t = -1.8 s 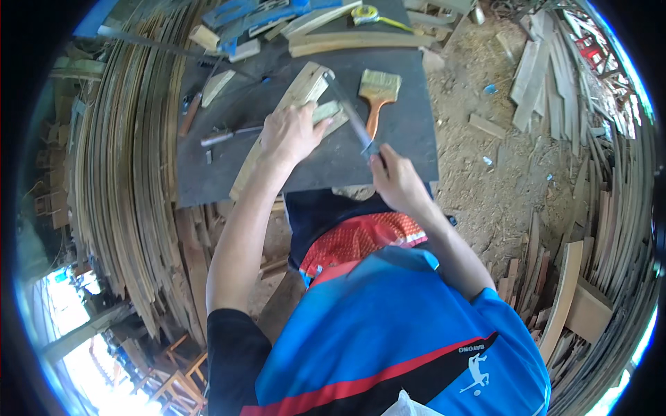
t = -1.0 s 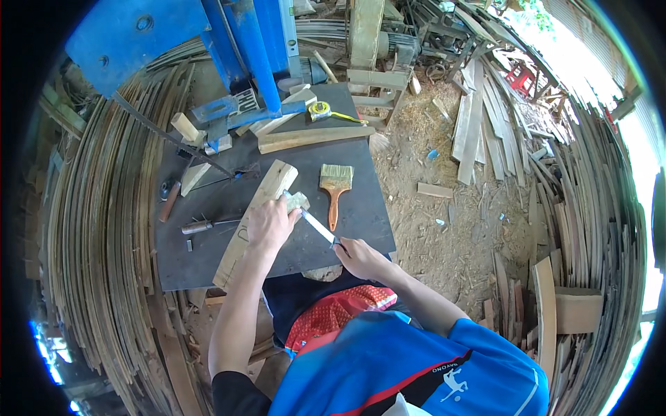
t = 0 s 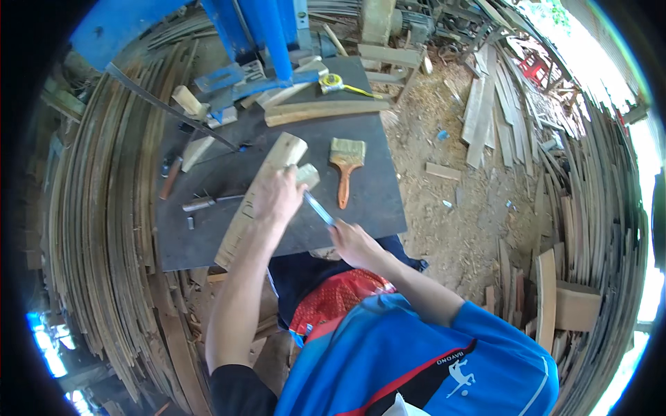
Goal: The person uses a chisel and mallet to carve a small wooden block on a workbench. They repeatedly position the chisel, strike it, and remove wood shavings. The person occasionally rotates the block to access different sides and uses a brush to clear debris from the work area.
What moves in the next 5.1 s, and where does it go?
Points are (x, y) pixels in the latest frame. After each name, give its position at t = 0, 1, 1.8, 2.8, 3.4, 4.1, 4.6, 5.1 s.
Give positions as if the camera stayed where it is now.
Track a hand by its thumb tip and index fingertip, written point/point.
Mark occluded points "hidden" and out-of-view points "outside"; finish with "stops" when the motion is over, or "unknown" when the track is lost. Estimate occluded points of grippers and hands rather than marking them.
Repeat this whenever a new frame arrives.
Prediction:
narrow hand saw with dark handle: (322, 212) (322, 204) (326, 208) (319, 199) (313, 198) (308, 198) (303, 191) (306, 193)
left hand: (306, 187)/(292, 173) (310, 181)/(298, 173) (309, 182)/(297, 175) (308, 178)/(290, 161) (305, 176)/(287, 163) (310, 189)/(296, 185) (294, 170)/(279, 168) (300, 176)/(285, 175)
right hand: (330, 232)/(335, 233) (333, 218)/(342, 227) (337, 224)/(347, 230) (330, 211)/(338, 220) (320, 211)/(329, 220) (314, 208)/(320, 212) stops

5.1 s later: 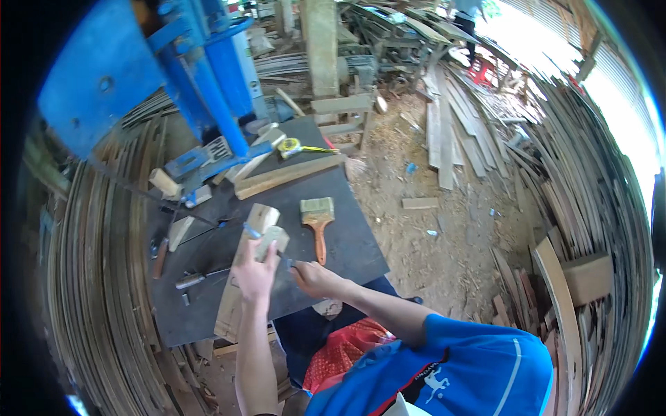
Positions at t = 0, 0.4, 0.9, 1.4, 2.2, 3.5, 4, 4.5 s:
small wooden block: (271, 243) (275, 245) (282, 246) (275, 245) (265, 239) (278, 237) (297, 239) (279, 244)
narrow hand saw with dark handle: (284, 258) (291, 259) (299, 262) (292, 260) (279, 255) (308, 258) (327, 260) (308, 264)
left hand: (273, 243)/(260, 245) (282, 246)/(269, 243) (287, 247)/(274, 248) (282, 246)/(271, 245) (266, 238)/(256, 238) (286, 238)/(274, 239) (302, 239)/(288, 238) (289, 248)/(256, 239)
right hand: (292, 271)/(299, 273) (299, 271)/(308, 277) (308, 275)/(316, 279) (301, 271)/(309, 276) (290, 270)/(298, 274) (321, 273)/(333, 277) (336, 273)/(347, 280) (316, 285)/(328, 287)

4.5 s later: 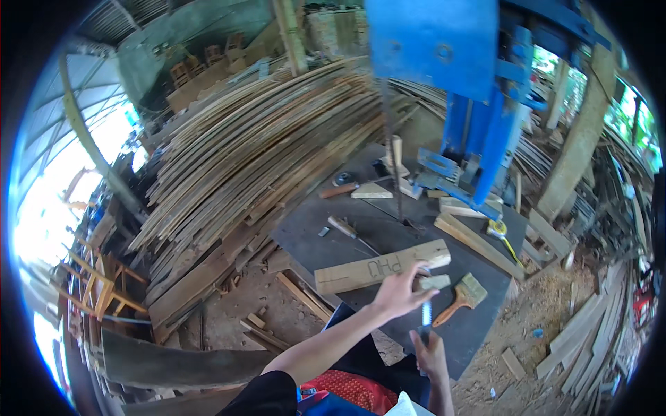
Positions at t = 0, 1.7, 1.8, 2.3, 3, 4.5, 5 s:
small wooden block: (433, 283) (426, 261) (424, 262) (427, 263) (432, 266) (402, 258) (404, 262)
narrow hand saw with dark handle: (427, 315) (422, 290) (421, 287) (433, 289) (420, 293) (404, 279) (403, 274)
left hand: (435, 293)/(424, 262) (428, 265)/(414, 253) (427, 266)/(414, 253) (442, 261)/(444, 244) (425, 272)/(421, 258) (399, 264)/(391, 230) (392, 269)/(388, 239)
right hand: (414, 332)/(417, 343) (417, 308)/(414, 316) (419, 302)/(416, 309) (431, 299)/(428, 309) (416, 305)/(416, 310) (397, 293)/(398, 300) (400, 281)/(402, 290)

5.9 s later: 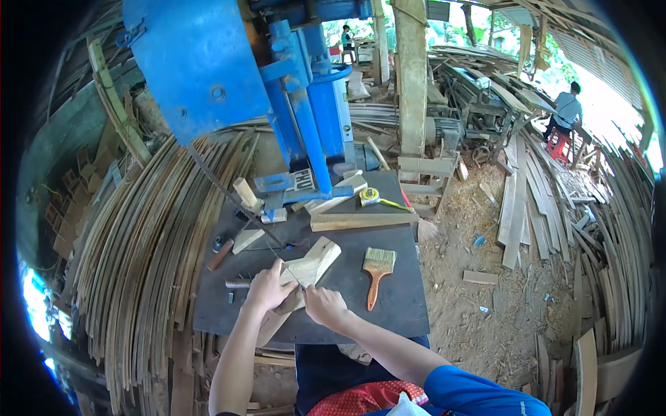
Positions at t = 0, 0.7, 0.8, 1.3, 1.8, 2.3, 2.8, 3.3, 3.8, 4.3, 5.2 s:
small wooden block: (297, 278) (293, 275) (293, 275) (292, 275) (297, 279) (304, 280) (304, 278) (304, 277) (311, 278) (305, 269) (300, 270)
narrow hand saw with dark handle: (299, 284) (296, 282) (296, 282) (305, 293) (321, 304) (316, 296) (310, 286) (305, 281) (314, 286) (322, 289) (323, 303)
left hand: (295, 283)/(278, 262) (294, 279)/(277, 262) (294, 278)/(276, 262) (292, 277)/(274, 264) (295, 274)/(279, 261) (305, 283)/(288, 268) (303, 269)/(286, 264) (301, 269)/(283, 265) (307, 274)/(291, 268) (307, 263)/(288, 259) (302, 262)/(283, 254)
right hand: (312, 297)/(314, 297) (309, 297)/(312, 296) (307, 296)/(311, 296) (313, 304)/(323, 308) (332, 318)/(342, 325) (324, 309)/(334, 314) (317, 297)/(325, 303) (315, 298)/(322, 303) (320, 302)/(331, 308) (332, 304)/(342, 311) (333, 321)/(341, 327)

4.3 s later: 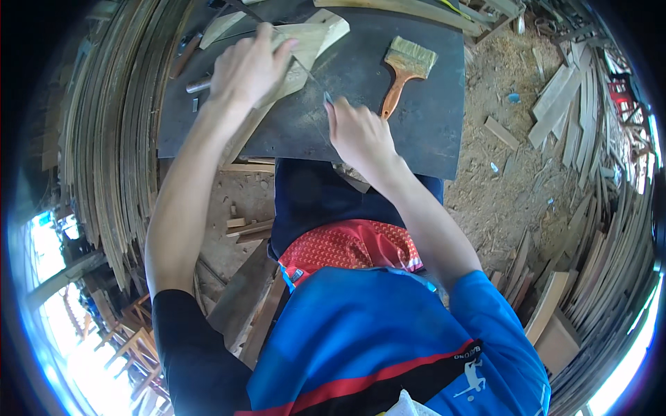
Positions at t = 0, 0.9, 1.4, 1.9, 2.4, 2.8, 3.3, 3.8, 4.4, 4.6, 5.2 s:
small wooden block: (292, 54) (285, 56) (298, 55) (312, 62) (319, 65) (342, 98) (314, 60) (297, 61) (293, 64) (291, 63) (285, 63)
narrow hand saw with dark handle: (316, 83) (316, 105) (327, 119) (323, 109) (314, 88) (344, 113) (320, 88) (327, 104) (313, 70) (304, 70) (282, 62)
left hand: (296, 45)/(268, 41) (288, 43)/(260, 36) (297, 53)/(273, 36) (311, 63)/(288, 48) (315, 58)/(293, 45) (344, 86)/(316, 72) (310, 59)/(286, 40) (303, 46)/(275, 30) (301, 40)/(265, 34) (288, 37)/(254, 40) (248, 39)/(246, 59)
right hand: (329, 108)/(343, 119) (328, 133)/(338, 141) (341, 143)/(349, 148) (326, 125)/(337, 129) (310, 104)/(321, 112) (347, 133)/(358, 139) (328, 115)/(339, 124) (338, 130)/(347, 137) (321, 85)/(334, 98) (311, 83)/(326, 94) (298, 83)/(311, 82)

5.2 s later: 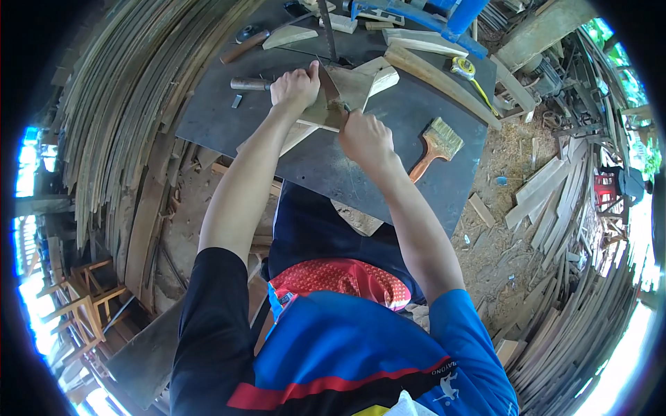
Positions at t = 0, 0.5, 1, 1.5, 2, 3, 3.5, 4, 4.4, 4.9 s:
small wooden block: (335, 99) (343, 103) (345, 105) (337, 96) (347, 103) (335, 161) (332, 134) (331, 125) (332, 121) (333, 130)
narrow hand saw with dark handle: (339, 100) (347, 108) (348, 112) (376, 159) (428, 213) (394, 198) (371, 182) (376, 188) (369, 179) (357, 157)
left hand: (314, 61)/(300, 78) (317, 63)/(306, 81) (318, 63)/(308, 81) (311, 57)/(302, 77) (342, 94)/(320, 80) (330, 189)/(327, 165) (329, 150)/(315, 130) (325, 140)/(309, 121) (326, 135)/(310, 118) (325, 145)/(312, 128)
right hand: (347, 125)/(356, 128) (353, 126)/(364, 140) (353, 131)/(363, 146) (386, 192)/(392, 205) (427, 249)/(429, 258) (391, 235)/(394, 240) (375, 219)/(382, 230) (380, 226)/(389, 237) (375, 215)/(383, 226) (363, 189)/(373, 202)

